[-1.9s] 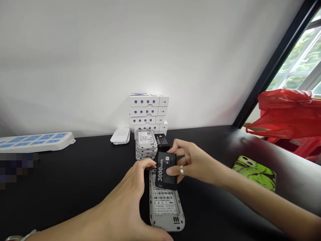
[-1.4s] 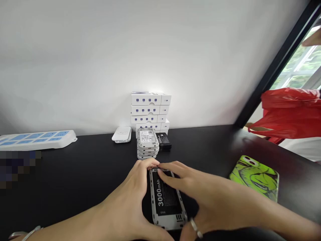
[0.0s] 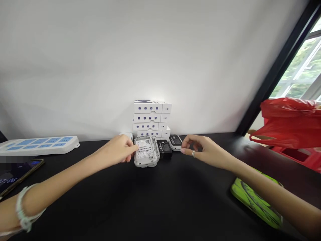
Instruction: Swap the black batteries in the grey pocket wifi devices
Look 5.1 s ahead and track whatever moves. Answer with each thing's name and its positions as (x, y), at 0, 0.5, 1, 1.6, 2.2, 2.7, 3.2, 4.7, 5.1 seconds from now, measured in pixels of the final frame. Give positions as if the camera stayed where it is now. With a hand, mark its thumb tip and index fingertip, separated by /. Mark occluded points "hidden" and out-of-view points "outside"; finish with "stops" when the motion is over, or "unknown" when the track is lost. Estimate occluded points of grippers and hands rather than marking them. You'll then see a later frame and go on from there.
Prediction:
grey pocket wifi device: (145, 150) (166, 213) (167, 208) (166, 207) (208, 173) (197, 155) (189, 142) stops
grey pocket wifi device: hidden (149, 147) (149, 147) (149, 147) (149, 147) (149, 147) (148, 151) (167, 208) (168, 209)
black 3000mAh battery: (165, 146) (166, 146) (172, 168) (165, 201) (206, 168) (196, 152) (189, 140) stops
black 3000mAh battery: hidden hidden (164, 147) (164, 147) (164, 147) (164, 147) (164, 147) (166, 194) (167, 205)
left hand: (141, 147)/(130, 160) (161, 199)/(142, 217) outside/(156, 174) (167, 237)/(156, 170) outside/(155, 176) (165, 197)/(154, 180) (144, 145)/(133, 159) outside/(151, 162) outside/(154, 163)
right hand: (181, 149)/(185, 150) (164, 149)/(172, 145) (171, 171)/(169, 148) (166, 223)/(163, 188) (227, 192)/(196, 162) unknown

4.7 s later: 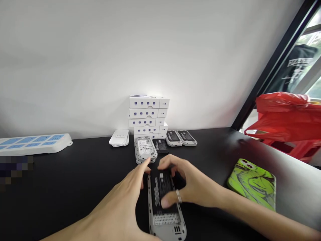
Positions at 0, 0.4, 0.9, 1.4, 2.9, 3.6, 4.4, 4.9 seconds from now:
grey pocket wifi device: (166, 205) (167, 206) (204, 159) stops
grey pocket wifi device: (145, 147) (145, 147) (145, 147) (145, 147) (161, 196) (186, 168) (187, 164) (187, 164)
grey pocket wifi device: hidden hidden hidden hidden (144, 150) (145, 150) (149, 182) (150, 184)
black 3000mAh battery: (165, 191) (166, 202) (205, 157) (206, 157) (202, 157) stops
black 3000mAh battery: (160, 145) (160, 145) (160, 145) (160, 145) (159, 192) (186, 165) (186, 160) (186, 160)
black 3000mAh battery: hidden hidden hidden hidden (160, 147) (160, 147) (161, 154) (174, 180)
left hand: (162, 240)/(149, 159) outside/(152, 160) (167, 221)/(155, 166) (143, 148)/(133, 155) (166, 235)/(150, 164) (151, 165)/(143, 136) (152, 214)/(143, 152) (153, 218)/(141, 152)
right hand: (160, 205)/(163, 169) outside/(153, 185) (218, 175)/(193, 149) (194, 172)/(185, 156) (170, 235)/(149, 180) (205, 186)/(175, 158) (160, 165)/(152, 140) (168, 172)/(156, 145)

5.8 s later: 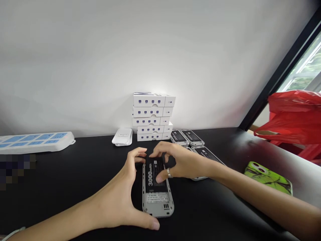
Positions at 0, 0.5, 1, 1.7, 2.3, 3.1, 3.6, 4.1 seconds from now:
grey pocket wifi device: (197, 174) (197, 174) (197, 174) (190, 170) (159, 195) (152, 177) (153, 177) (150, 155)
grey pocket wifi device: (157, 188) (172, 191) (184, 136) (181, 136) stops
black 3000mAh battery: (195, 163) (195, 163) (195, 163) (189, 166) (159, 190) (170, 153) (164, 151) (164, 147)
black 3000mAh battery: (157, 174) (170, 184) (183, 135) stops
left hand: (160, 224)/(144, 150) (162, 239)/(145, 152) (164, 231)/(147, 156) (164, 236)/(147, 157) (158, 227)/(152, 161) (154, 201)/(143, 153) (154, 201)/(144, 155) (151, 167)/(148, 149)
right hand: (156, 187)/(151, 162) (193, 222)/(156, 170) (185, 150)/(184, 137) (207, 195)/(187, 173) (173, 231)/(157, 175) (166, 147)/(165, 150) (164, 160)/(160, 149) (187, 151)/(191, 148)

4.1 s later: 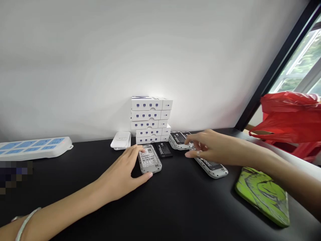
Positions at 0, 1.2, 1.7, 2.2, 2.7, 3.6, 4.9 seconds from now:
grey pocket wifi device: (211, 165) (168, 206) (169, 208) (166, 206) (166, 206) (151, 153) (148, 150)
grey pocket wifi device: (179, 139) (179, 139) (179, 139) (179, 139) (179, 139) (182, 140) (172, 200)
black 3000mAh battery: (211, 163) (166, 201) (167, 201) (171, 152) (163, 148) stops
black 3000mAh battery: (179, 138) (179, 138) (179, 138) (179, 138) (179, 138) (181, 138) (172, 192)
left hand: (150, 171)/(146, 153) (163, 237)/(157, 172) outside/(153, 179) outside/(153, 178) (163, 240)/(155, 179) (149, 165)/(150, 146) (169, 238)/(154, 172)
right hand: (185, 153)/(189, 150) (156, 224)/(158, 183) (172, 220)/(167, 180) (173, 150)/(169, 149) (171, 154)/(163, 150) (181, 153)/(173, 127) (177, 227)/(169, 177)

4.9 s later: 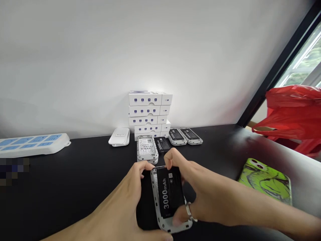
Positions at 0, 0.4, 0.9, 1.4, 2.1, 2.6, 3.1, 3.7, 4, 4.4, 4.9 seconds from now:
grey pocket wifi device: (177, 137) (177, 137) (177, 137) (177, 137) (199, 171) (165, 218) (163, 213) (164, 216) (163, 214) (162, 214) (146, 143)
grey pocket wifi device: (192, 137) (192, 137) (192, 137) (192, 137) (192, 137) (192, 137) (192, 137) (192, 137) (192, 137) (192, 137) (198, 139)
grey pocket wifi device: (171, 199) (171, 200) (170, 200) (150, 149) (148, 144) (148, 144) (148, 144) (148, 144) (148, 144) (148, 144) hidden
black 3000mAh battery: (177, 135) (177, 135) (176, 135) (176, 135) (199, 168) (164, 212) (164, 210) (169, 145) (165, 142) stops
black 3000mAh battery: (191, 135) (191, 135) (191, 135) (191, 135) (191, 135) (191, 135) (191, 135) (191, 135) (191, 135) (191, 135) (198, 137)
black 3000mAh battery: (170, 191) (174, 155) (163, 143) (165, 143) (165, 143) (165, 143) (165, 143) hidden hidden hidden hidden
left hand: (167, 236)/(152, 169) (170, 238)/(151, 172) (170, 240)/(153, 175) (149, 165)/(135, 146) (154, 216)/(160, 184) outside/(156, 174) outside/(151, 168) outside/(150, 170) outside/(151, 171) (153, 203)/(149, 171) (147, 152)/(142, 130)
right hand: (175, 226)/(167, 174) (167, 146)/(165, 146) (165, 153)/(165, 146) (183, 149)/(174, 124) (215, 200)/(188, 151) outside/(161, 190) outside/(162, 190) (170, 146)/(170, 142) (165, 149)/(164, 142) (166, 148)/(163, 136) (200, 149)/(191, 124)

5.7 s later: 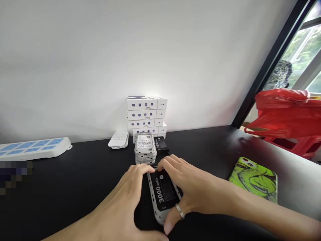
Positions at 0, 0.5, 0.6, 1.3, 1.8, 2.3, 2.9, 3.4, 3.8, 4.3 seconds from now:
grey pocket wifi device: (165, 195) (165, 192) (165, 192) (165, 193) (164, 194) (163, 195) (145, 139) (144, 137) (149, 139) (153, 205)
black 3000mAh battery: (164, 189) (164, 187) (164, 187) (164, 185) (170, 145) (161, 141) stops
left hand: (163, 239)/(155, 172) (161, 222)/(151, 168) (163, 223)/(150, 168) (161, 222)/(150, 173) (161, 223)/(148, 173) (159, 223)/(149, 176) (146, 149)/(135, 132) (137, 136)/(126, 152) (129, 126)/(123, 141) (152, 234)/(155, 172)
right hand: (164, 232)/(162, 181) (158, 224)/(163, 176) (162, 227)/(161, 175) (166, 207)/(162, 170) (166, 141)/(171, 140) (163, 151)/(159, 142) (172, 143)/(166, 138) (152, 135)/(167, 141) (159, 140)/(174, 144) (164, 198)/(178, 202)

